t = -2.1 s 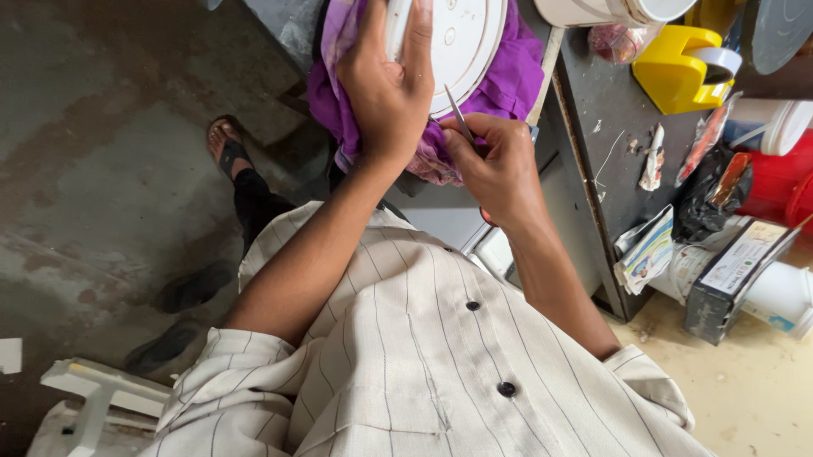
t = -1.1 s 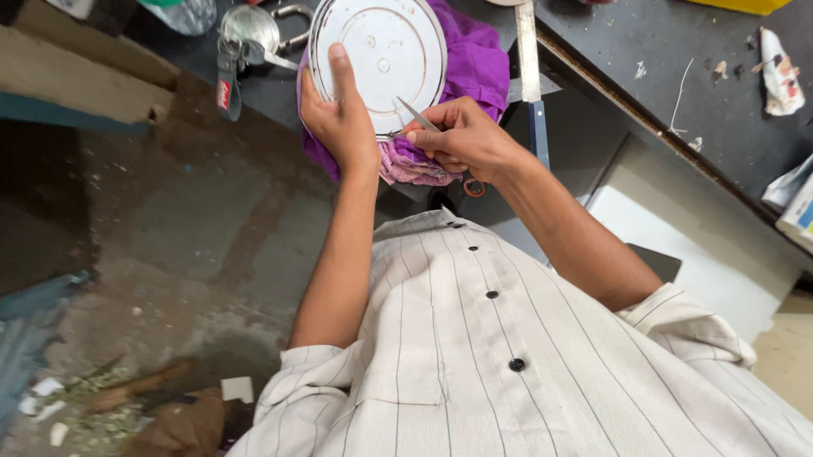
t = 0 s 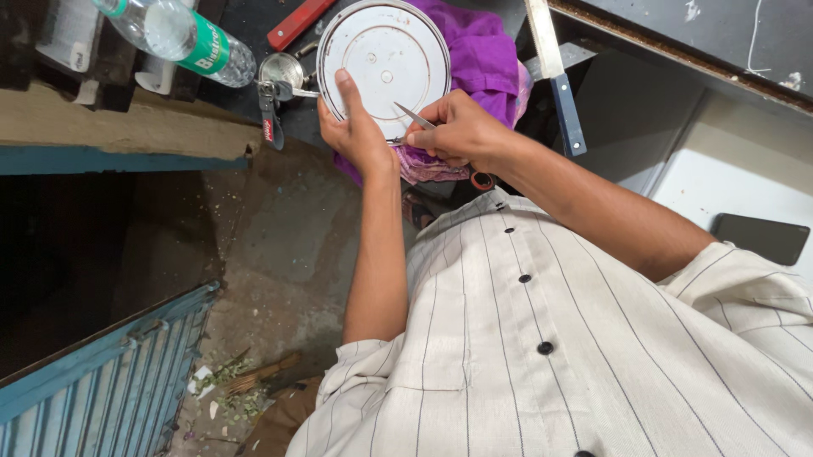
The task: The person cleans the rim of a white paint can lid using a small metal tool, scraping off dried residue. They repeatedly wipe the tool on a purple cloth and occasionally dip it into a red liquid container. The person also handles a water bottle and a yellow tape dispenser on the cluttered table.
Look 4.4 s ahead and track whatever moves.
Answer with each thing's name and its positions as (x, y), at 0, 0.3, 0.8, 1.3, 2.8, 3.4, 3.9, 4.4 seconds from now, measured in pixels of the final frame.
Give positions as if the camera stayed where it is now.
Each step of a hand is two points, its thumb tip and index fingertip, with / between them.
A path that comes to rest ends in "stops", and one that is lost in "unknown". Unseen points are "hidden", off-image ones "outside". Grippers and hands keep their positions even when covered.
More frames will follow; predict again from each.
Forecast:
scissors with red and black handles: (434, 133) (434, 134) (440, 132) (469, 120) (471, 158) (570, 106) (691, 53) (789, 44)
small dark bit of residue: hidden hidden hidden (417, 127) hidden (418, 113) (583, 81) (759, 15)
left hand: (342, 76)/(341, 67) (342, 77)/(342, 69) (342, 76)/(344, 64) (357, 105)/(311, 83) (404, 154)/(399, 139) (415, 123)/(409, 95) (569, 91)/(572, 69) (761, 11)/outside
right hand: (412, 141)/(412, 147) (411, 143)/(411, 146) (415, 139)/(415, 145) (449, 132)/(438, 130) (456, 165)/(455, 150) (554, 107)/(552, 108) (666, 75)/(662, 25) (772, 26)/(758, 13)

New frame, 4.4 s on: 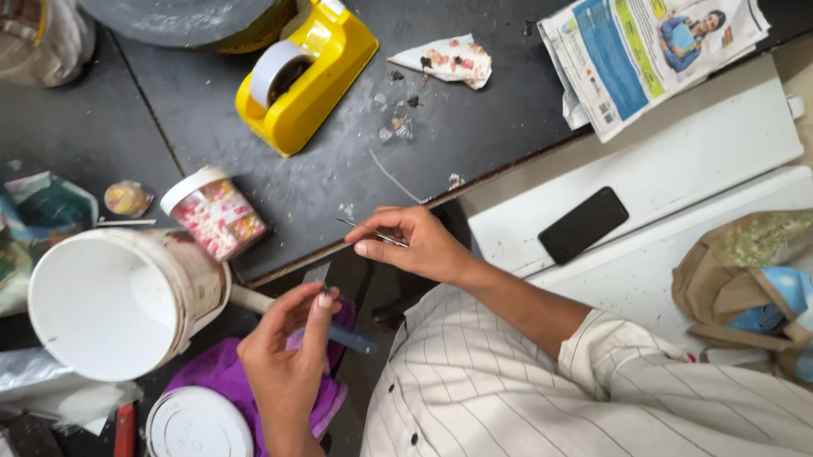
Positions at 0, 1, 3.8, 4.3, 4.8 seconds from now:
scissors with red and black handles: (387, 237) (393, 201) outside outside outside
left hand: (323, 295)/(316, 280) (404, 75)/(410, 56) (326, 405)/(429, 339) (394, 369)/(430, 319) (353, 394)/(401, 375)
right hand: (361, 250)/(349, 241) (375, 200)/(373, 195) outside outside outside

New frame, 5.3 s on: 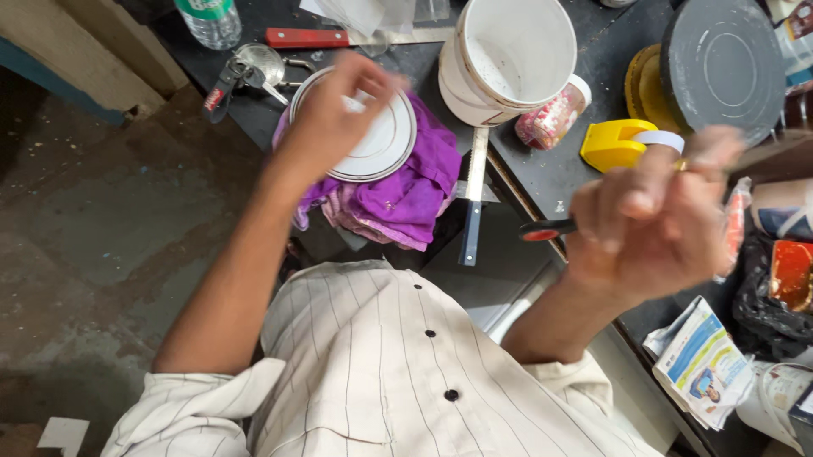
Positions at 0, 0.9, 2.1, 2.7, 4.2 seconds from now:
round white lid: (362, 127) (384, 136) (405, 160) (390, 155) (373, 165)
scissors with red and black handles: (565, 227) (483, 199) (396, 192) (374, 216) (426, 151)
left hand: (404, 91)/(391, 79) (342, 84)/(357, 83) (355, 96)/(392, 105) (344, 79)/(376, 84) (345, 114)/(368, 115)
right hand: (691, 182)/(690, 175) (466, 192)/(470, 177) (384, 196)/(376, 174) (376, 215)/(366, 206) (409, 148)/(414, 133)

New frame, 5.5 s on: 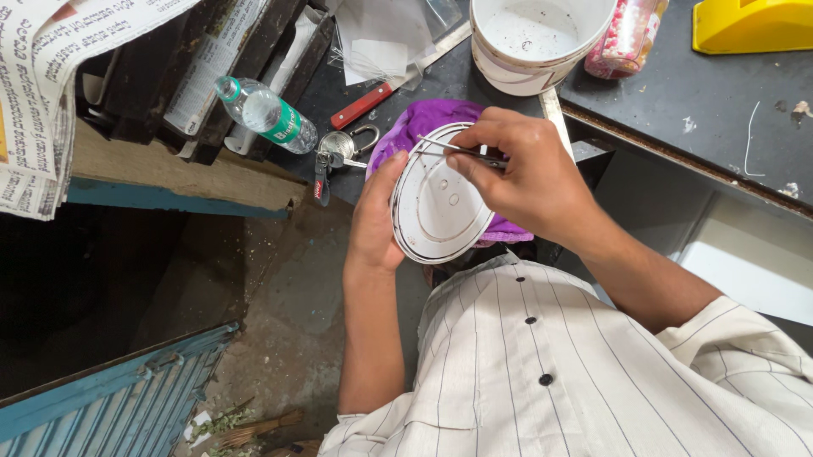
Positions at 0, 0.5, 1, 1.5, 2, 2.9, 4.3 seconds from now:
round white lid: (443, 194) (438, 192) (443, 196) (437, 173) (446, 167) (478, 162) (487, 158)
scissors with red and black handles: (473, 154) (470, 150) (466, 151) (460, 153) (468, 174) (511, 190) (538, 199)
left hand: (394, 158)/(422, 153) (395, 152)/(418, 147) (413, 147)/(436, 148) (402, 142)/(427, 148) (413, 149)/(437, 153) (464, 127)/(473, 103) (502, 118)/(498, 102)
right hand: (453, 161)/(452, 146) (450, 161)/(449, 147) (456, 161)/(451, 145) (444, 165)/(446, 153) (456, 186)/(457, 178) (512, 204)/(501, 191) (512, 217)/(497, 195)

